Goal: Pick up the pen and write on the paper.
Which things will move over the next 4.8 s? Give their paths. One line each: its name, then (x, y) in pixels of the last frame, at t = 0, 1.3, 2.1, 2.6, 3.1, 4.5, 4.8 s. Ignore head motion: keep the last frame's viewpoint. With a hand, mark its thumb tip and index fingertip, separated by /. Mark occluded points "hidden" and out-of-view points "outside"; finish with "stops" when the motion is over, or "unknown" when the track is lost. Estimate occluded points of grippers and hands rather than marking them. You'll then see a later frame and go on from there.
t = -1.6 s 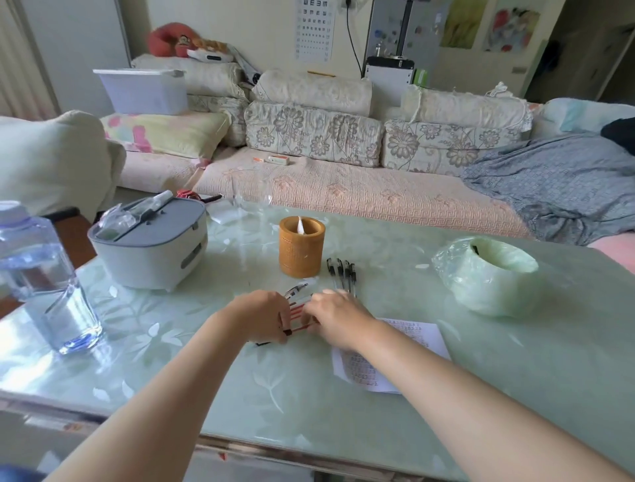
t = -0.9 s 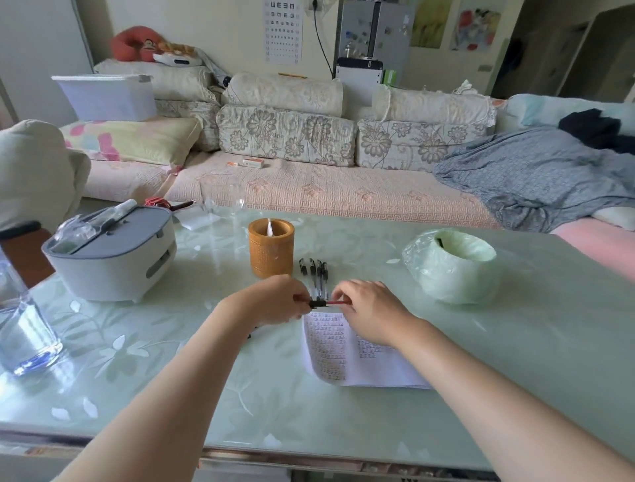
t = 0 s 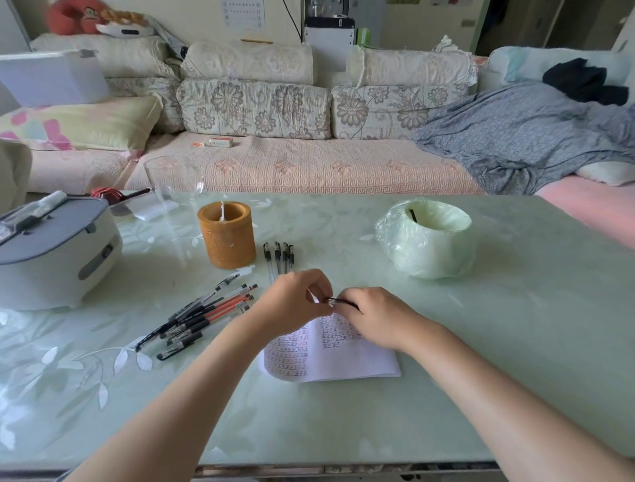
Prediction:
red gel pen with black grip: (342, 302) (369, 309) (387, 330) (384, 333) (386, 334) (384, 331) (386, 318)
left hand: (330, 311)/(329, 299) (330, 315)/(329, 303) (346, 332)/(332, 306) (346, 333)/(332, 306) (346, 335)/(330, 307) (347, 334)/(332, 307) (329, 323)/(328, 307)
right hand: (333, 304)/(341, 314) (348, 314)/(336, 298) (351, 339)/(361, 338) (352, 343)/(362, 339) (353, 345)/(363, 342) (354, 347)/(364, 341) (350, 328)/(356, 324)

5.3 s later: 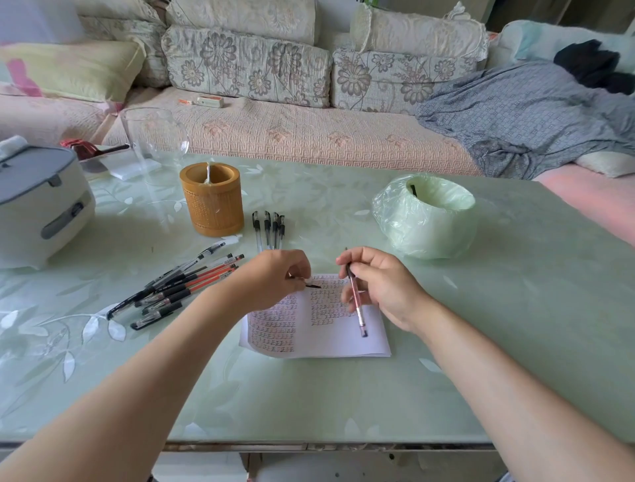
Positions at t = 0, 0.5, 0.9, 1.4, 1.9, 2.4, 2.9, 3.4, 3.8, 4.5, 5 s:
red gel pen with black grip: (356, 296) (348, 282) (340, 280) (334, 283) (312, 251) (303, 232) (279, 222) (286, 235) stops
clear gel pen with black grip: (171, 309) (171, 309) (171, 309) (171, 309) (171, 309) (171, 309) (171, 309) (172, 287) (163, 287) (316, 311) (352, 284)
left hand: (302, 285)/(308, 278) (310, 281)/(316, 274) (322, 278)/(321, 286) (326, 281)/(325, 290) (283, 241)/(281, 254) (225, 267)/(220, 262) (209, 290)/(206, 282) (198, 287)/(208, 284) (196, 287)/(207, 278) (305, 291)/(302, 285) (324, 272)/(326, 274)
right hand: (353, 268)/(338, 262) (341, 284)/(337, 279) (338, 284)/(330, 280) (312, 293)/(341, 292) (340, 261)/(330, 252) (308, 253)/(312, 259) (264, 241)/(264, 244) (220, 282)/(215, 282) (259, 268)/(256, 268) (326, 291)/(322, 290) (330, 274)/(333, 285)

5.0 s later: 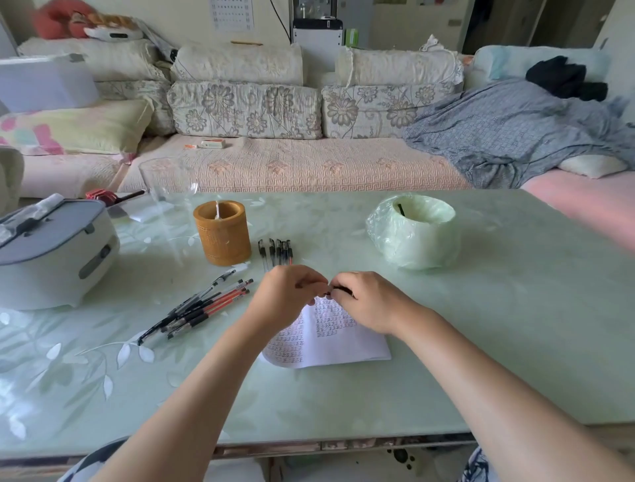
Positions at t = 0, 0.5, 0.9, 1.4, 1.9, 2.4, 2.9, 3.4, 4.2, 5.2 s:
clear gel pen with black grip: (341, 290) (353, 288) (363, 287) (350, 292) (345, 316) (340, 324) (341, 327) (344, 329) (343, 325) (327, 299)
left hand: (324, 287)/(326, 289) (325, 289)/(328, 290) (313, 303)/(326, 299) (323, 329)/(325, 301) (323, 330)/(320, 308) (326, 333)/(319, 308) (328, 332)/(320, 307) (329, 332)/(319, 308) (327, 333)/(320, 308) (298, 298)/(303, 303)
right hand: (330, 289)/(333, 298) (332, 290)/(339, 297) (366, 296)/(352, 294) (342, 298)/(337, 292) (330, 335)/(334, 334) (330, 338)/(339, 336) (331, 339)/(339, 336) (333, 342)/(342, 338) (334, 341)/(342, 338) (333, 306)/(328, 298)

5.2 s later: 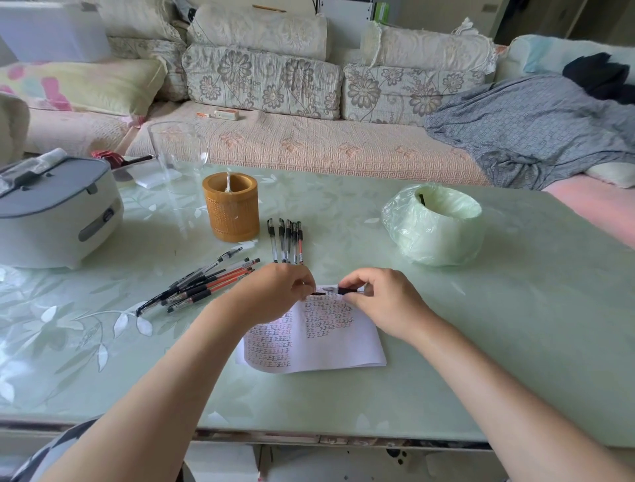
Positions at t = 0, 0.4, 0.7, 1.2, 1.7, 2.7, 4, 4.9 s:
clear gel pen with black grip: (349, 290) (348, 293) (344, 296) (355, 315) (351, 285) (423, 203) stops
left hand: (307, 284)/(312, 289) (315, 285)/(317, 295) (326, 293)/(328, 302) (347, 319)/(344, 325) (334, 280)/(332, 287) (373, 307)/(364, 279) (314, 272)/(311, 263) (196, 300)/(205, 288)
right hand: (344, 295)/(339, 287) (344, 297)/(338, 292) (342, 294)/(333, 293) (329, 324)/(370, 322) (360, 295)/(356, 281) (421, 219)/(420, 207) (330, 230)/(322, 233) (229, 279)/(224, 279)

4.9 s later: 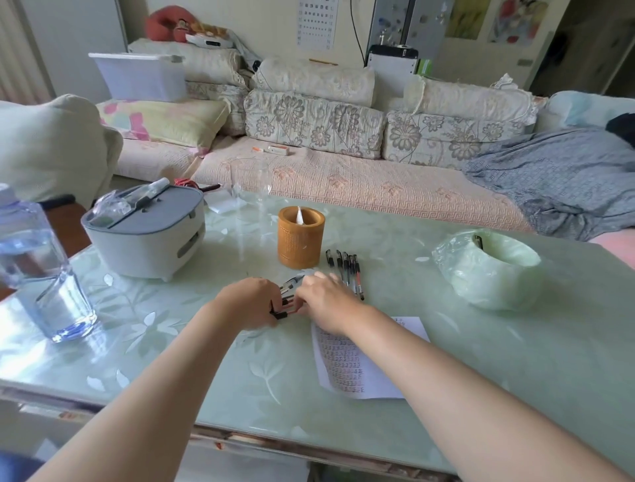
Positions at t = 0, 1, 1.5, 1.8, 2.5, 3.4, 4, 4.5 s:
red gel pen with black grip: (288, 312) (399, 327) (407, 321) (409, 320) (432, 328) (446, 353) stops
left hand: (273, 319)/(279, 309) (379, 323)/(379, 323) (397, 320)/(393, 320) (391, 313)/(389, 314) (384, 336)/(373, 327) (399, 348)/(376, 325) stops
right hand: (301, 303)/(295, 302) (397, 327)/(391, 322) (399, 318)/(400, 323) (393, 316)/(392, 318) (406, 327)/(404, 324) (403, 358)/(417, 359) (408, 361)/(418, 359) (408, 362)/(417, 361)

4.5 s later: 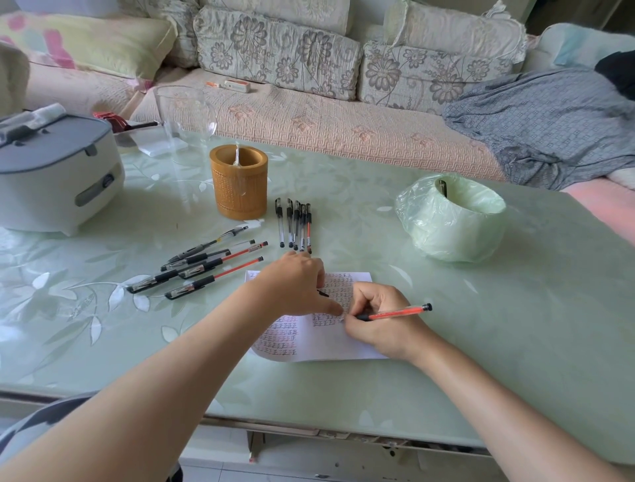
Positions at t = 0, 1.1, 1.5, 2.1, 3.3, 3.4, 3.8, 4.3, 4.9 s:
red gel pen with black grip: (392, 314) (390, 316) (389, 292) (355, 274) (368, 301) (369, 292) (337, 253) (326, 230) (309, 213)
red gel pen with black grip: (213, 278) (213, 278) (213, 278) (213, 278) (213, 278) (213, 278) (213, 278) (213, 278) (181, 253)
left hand: (343, 308)/(318, 284) (344, 309)/(319, 284) (313, 299)/(317, 287) (309, 266)/(317, 269) (359, 302)/(352, 310) (359, 288)/(350, 300) (318, 228)/(305, 237) (246, 257)/(244, 252) (240, 250)/(243, 253)
right hand: (349, 321)/(359, 319) (352, 326)/(361, 320) (355, 289)/(342, 281) (354, 278)/(349, 267) (335, 302)/(370, 304) (337, 297)/(366, 294) (362, 273)/(352, 264) (337, 248)/(335, 256) (306, 230)/(295, 228)

